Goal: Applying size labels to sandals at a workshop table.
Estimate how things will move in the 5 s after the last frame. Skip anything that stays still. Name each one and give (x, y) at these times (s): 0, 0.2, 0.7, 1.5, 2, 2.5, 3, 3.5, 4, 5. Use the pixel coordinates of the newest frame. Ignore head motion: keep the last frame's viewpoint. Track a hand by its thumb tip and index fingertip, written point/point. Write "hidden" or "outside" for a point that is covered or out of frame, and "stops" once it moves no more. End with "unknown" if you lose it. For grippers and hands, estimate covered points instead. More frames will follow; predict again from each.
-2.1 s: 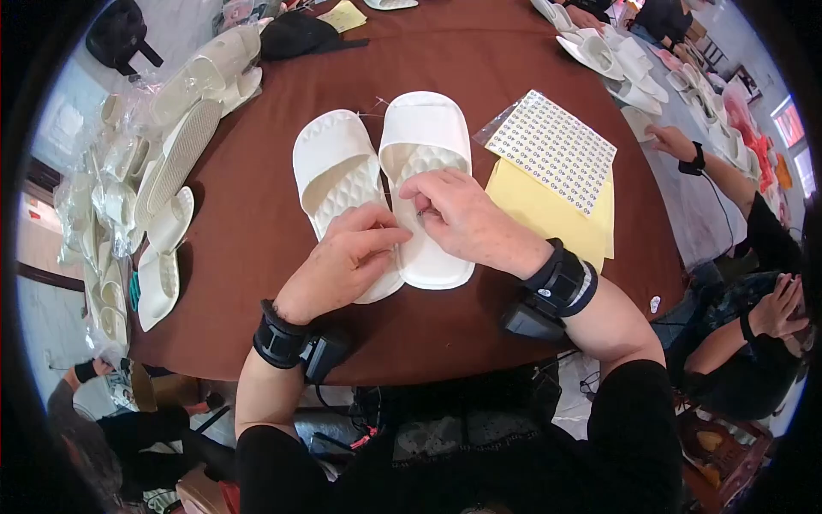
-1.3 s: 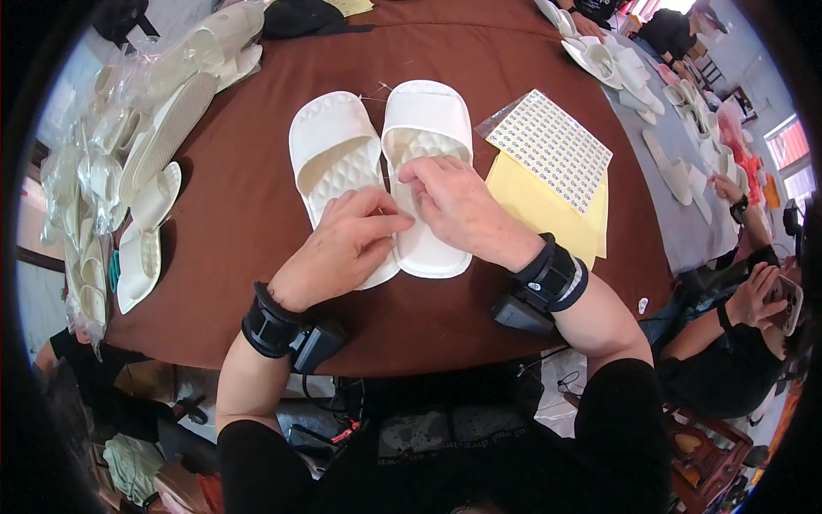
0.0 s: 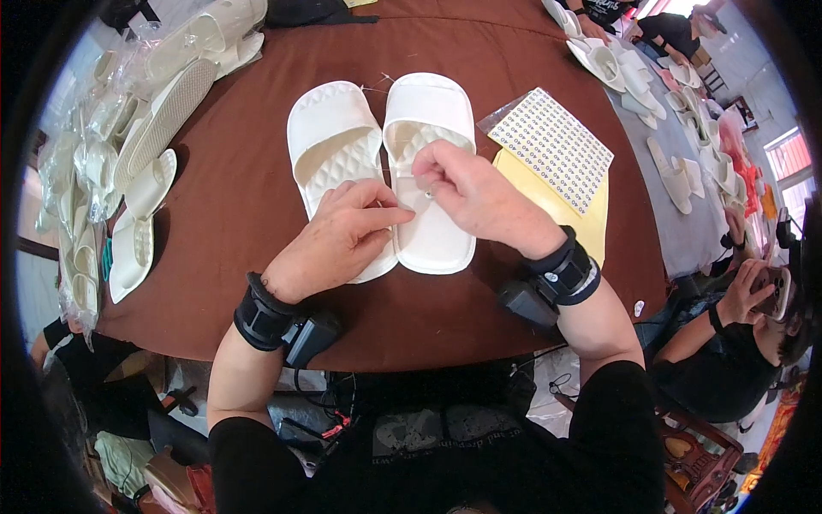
white slide sandal (left foot): (335, 162) (337, 162) (336, 162) (336, 163) (337, 162) (342, 181) (335, 178) (317, 171) (332, 162) (326, 141)
white slide sandal (right foot): (429, 164) (429, 164) (429, 164) (429, 164) (429, 164) (429, 164) (430, 174) (443, 183) (443, 177) (439, 188)
small round size 40 sticker: (428, 194) (448, 197) (446, 195) (446, 195) (447, 195) (448, 196) (448, 196) (444, 198) (439, 200) hidden
right hand: (434, 182)/(424, 169) (454, 182)/(444, 171) (448, 183)/(437, 169) (453, 184)/(447, 169) (451, 181)/(447, 166) (469, 151)/(462, 136) (462, 147)/(458, 113) (455, 153)/(454, 115) (458, 153)/(454, 110) (405, 194)/(393, 158)

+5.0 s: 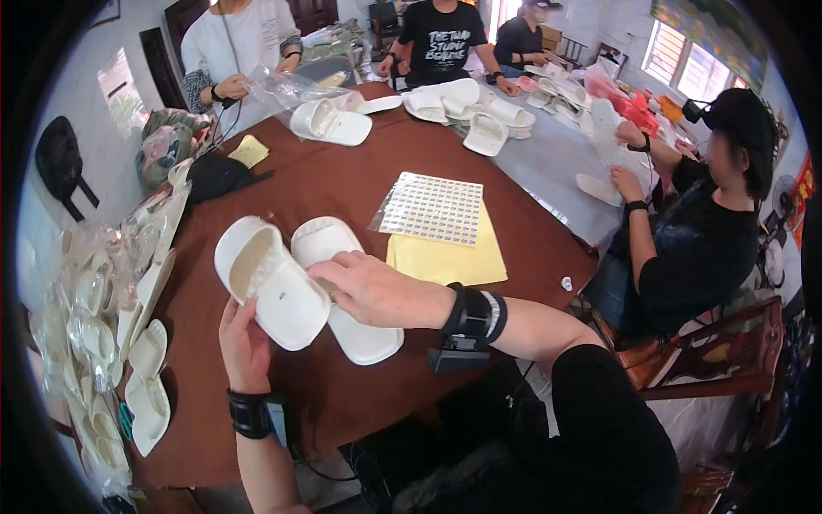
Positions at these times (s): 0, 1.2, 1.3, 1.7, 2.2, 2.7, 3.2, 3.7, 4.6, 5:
white slide sandal (left foot): (271, 283) (265, 272) (265, 272) (309, 236) (418, 85) hidden hidden hidden hidden hidden
white slide sandal (right foot): (342, 283) (337, 244) (338, 240) (418, 290) (453, 135) hidden hidden hidden hidden hidden
white slide sandal (left foot): hidden hidden hidden hidden hidden hidden hidden hidden (198, 322) (240, 319)
white slide sandal (right foot): (146, 411) (146, 411) (146, 411) (146, 411) (146, 411) (146, 411) (146, 411) (152, 393) (246, 321) (287, 299)
left hand: (252, 301)/(251, 280) (254, 303)/(234, 273) (254, 305)/(230, 271) (266, 315)/(250, 266) (281, 309)/(282, 283) (292, 299)/(296, 281) (232, 293)/(233, 280) (141, 391)/(133, 393) (198, 313)/(207, 309) (222, 290)/(218, 279)
right hand: (335, 298)/(317, 277) (285, 260)/(281, 241) (285, 259)/(280, 239) (342, 196)/(327, 207) (445, 70)/(439, 72) (439, 140)/(433, 137) (407, 215)/(394, 213) (424, 223)/(407, 220) (423, 189)/(415, 185) (410, 207)/(397, 202)

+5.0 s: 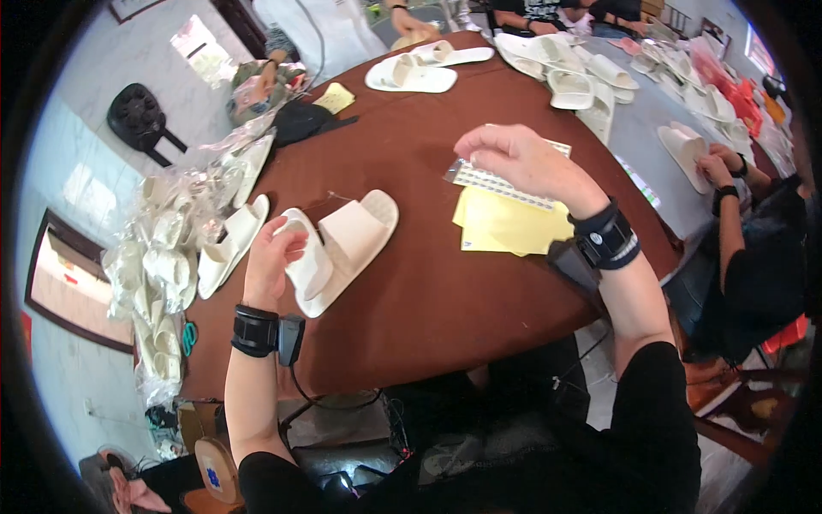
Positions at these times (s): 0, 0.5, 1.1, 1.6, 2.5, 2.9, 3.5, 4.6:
white slide sandal (left foot): (306, 257) (307, 248) (330, 249) (359, 230) stops
white slide sandal (right foot): (352, 242) (346, 245) (369, 238) (404, 218) stops
left hand: (289, 229)/(289, 219) (285, 246)/(279, 241) (317, 259)/(305, 230) (334, 241)/(320, 211) (322, 237)/(317, 216) stops
right hand: (472, 161)/(461, 155) (374, 268)/(354, 254) (386, 226)/(391, 223) (443, 185)/(442, 186) (470, 242)/(461, 241) stops

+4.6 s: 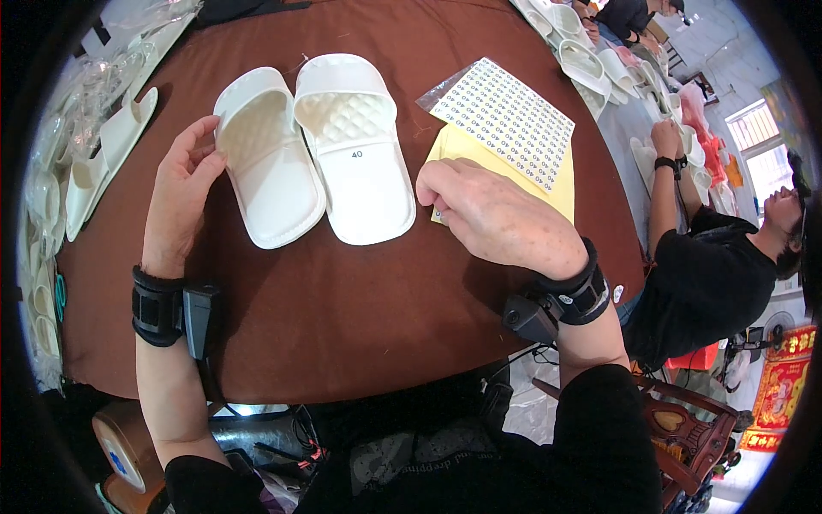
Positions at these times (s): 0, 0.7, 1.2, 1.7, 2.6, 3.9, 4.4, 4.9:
small round size 40 sticker: hidden hidden (426, 182) (252, 178) (279, 174) hidden (278, 172) (278, 172)
left hand: (218, 154)/(219, 121) (218, 154)/(218, 121) (212, 147)/(208, 120) (226, 150)/(229, 140) (253, 181)/(275, 165) (254, 192)/(279, 179) (228, 171)/(250, 158) (220, 158)/(236, 148)
right hand: (452, 204)/(437, 200) (451, 217)/(447, 211) (454, 190)/(447, 166) (303, 179)/(298, 159) (324, 176)/(315, 157) (349, 136)/(339, 118) unknown

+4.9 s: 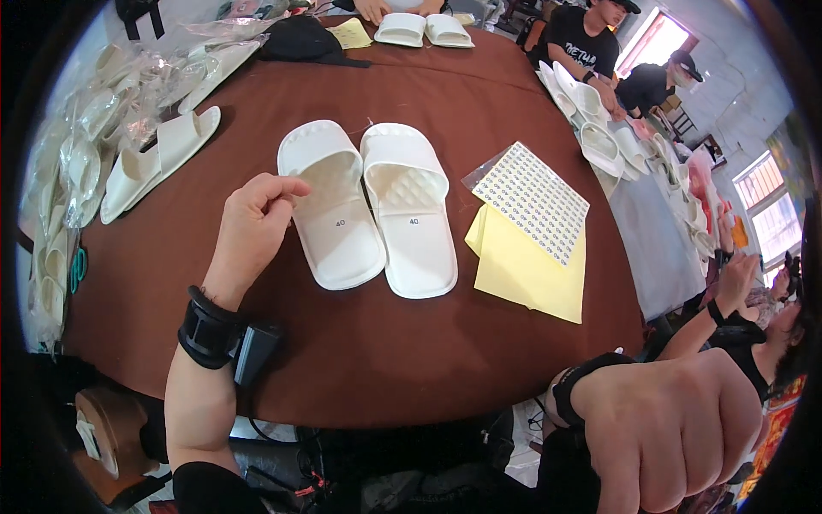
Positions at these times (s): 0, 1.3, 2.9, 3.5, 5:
white slide sandal (left foot): (330, 204) (330, 204) (555, 82) hidden hidden
white slide sandal (right foot): (408, 209) (408, 209) (582, 138) hidden hidden
nested pair of white slide sandals: (158, 161) (158, 161) (158, 161) (158, 161) (214, 149)
left hand: (285, 197)/(301, 192) (272, 185)/(282, 174) (269, 170)/(272, 154) (274, 172)/(275, 156) (219, 150)/(224, 148)

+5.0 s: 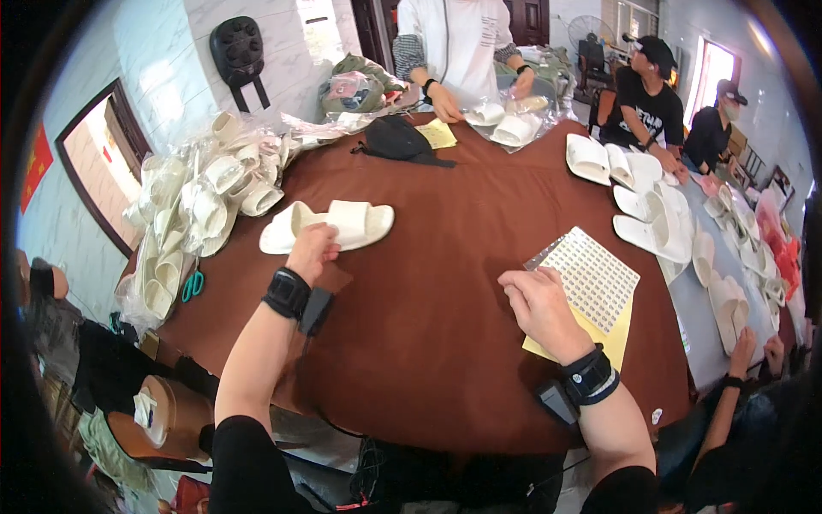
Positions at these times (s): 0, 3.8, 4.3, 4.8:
nested pair of white slide sandals: (329, 226) (453, 280) (472, 275) (474, 268)
right hand: (512, 289)/(506, 282) (496, 287)/(492, 267) (498, 276)/(496, 257) (497, 262)/(494, 244)

